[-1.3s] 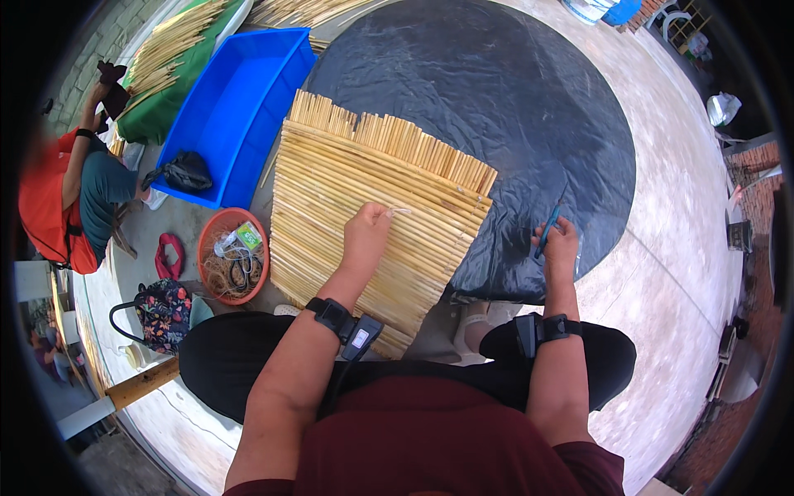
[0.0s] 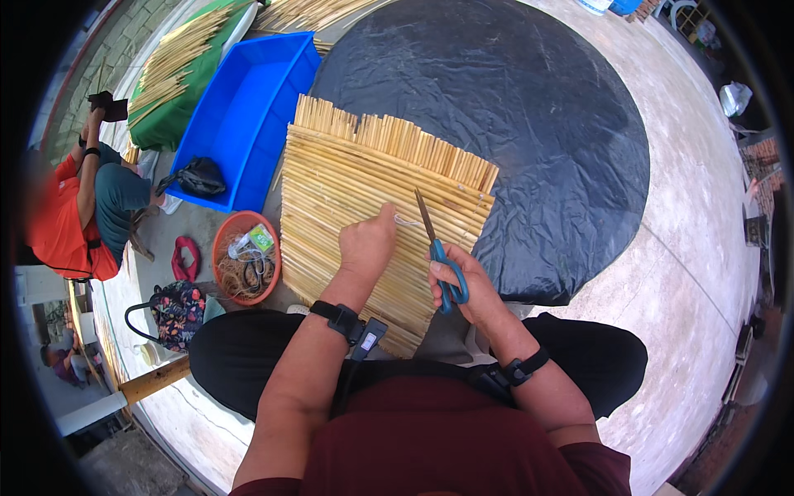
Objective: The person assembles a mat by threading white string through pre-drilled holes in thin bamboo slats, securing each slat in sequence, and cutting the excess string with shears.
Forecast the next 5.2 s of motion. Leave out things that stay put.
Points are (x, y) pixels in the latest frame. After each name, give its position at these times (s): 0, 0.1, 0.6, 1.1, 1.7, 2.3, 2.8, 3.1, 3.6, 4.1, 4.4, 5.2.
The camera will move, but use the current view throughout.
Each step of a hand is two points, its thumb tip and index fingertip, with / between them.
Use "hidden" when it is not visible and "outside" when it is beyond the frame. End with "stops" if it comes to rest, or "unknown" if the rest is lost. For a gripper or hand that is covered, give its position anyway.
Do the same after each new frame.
blue-handled scissors: (438, 252) (439, 250) (438, 248) (425, 262) (416, 260) (422, 256) (418, 251) (548, 195) (531, 225) stops
white string: (403, 221) (404, 222) (404, 219) (388, 216) (385, 219) (388, 220) (379, 220) (341, 231) (294, 304) (298, 379) (322, 366) (420, 417)
left hand: (386, 223)/(385, 221) (386, 222)/(386, 221) (400, 216)/(393, 218) (380, 211)/(381, 214) (381, 220)/(381, 223) (390, 219)/(393, 222) (379, 217)/(381, 222) (338, 226)/(344, 234) (282, 296)/(292, 304) (266, 369)/(278, 373) (275, 371)/(286, 380) (305, 319)/(295, 320)
right hand: (431, 262)/(430, 260) (432, 261)/(429, 258) (431, 260)/(429, 257) (431, 264)/(417, 274) (421, 258)/(408, 271) (433, 246)/(412, 264) (432, 243)/(410, 260) (522, 209)/(539, 197) (485, 238)/(482, 227) (379, 326)/(360, 313) (346, 351)/(347, 348) (465, 370)/(450, 365)

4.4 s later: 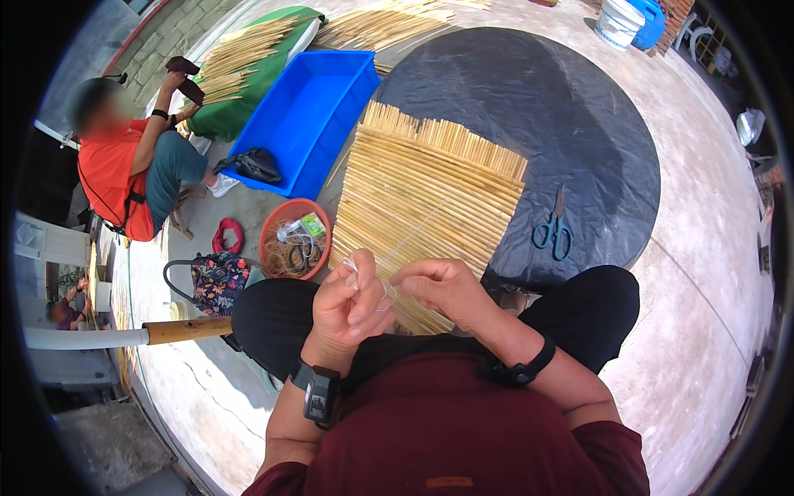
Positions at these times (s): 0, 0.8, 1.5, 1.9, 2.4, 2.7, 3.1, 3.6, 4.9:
bamboo slat mat: (424, 207) (424, 207) (422, 213) (374, 247) (298, 300) (264, 188) (385, 121) (385, 140) (388, 140)
white string: (386, 288) (475, 312) (483, 321) (486, 325) (426, 328) (339, 304) (398, 255) (370, 174) (368, 174)
left hand: (352, 273)/(358, 285) (355, 282)/(344, 284) (472, 187)/(506, 138) (419, 244)/(429, 228) (157, 336)/(159, 311) (98, 278)/(94, 248) (253, 196)/(244, 178) (276, 198)/(268, 185) (281, 208)/(273, 193)
right hand: (404, 286)/(404, 286) (513, 261)/(500, 267) (479, 288)/(476, 284) (502, 324)/(500, 324) (522, 336)/(518, 339) (514, 374)/(503, 363) (434, 264)/(441, 268) (383, 189)/(372, 173) (381, 193)/(363, 170)

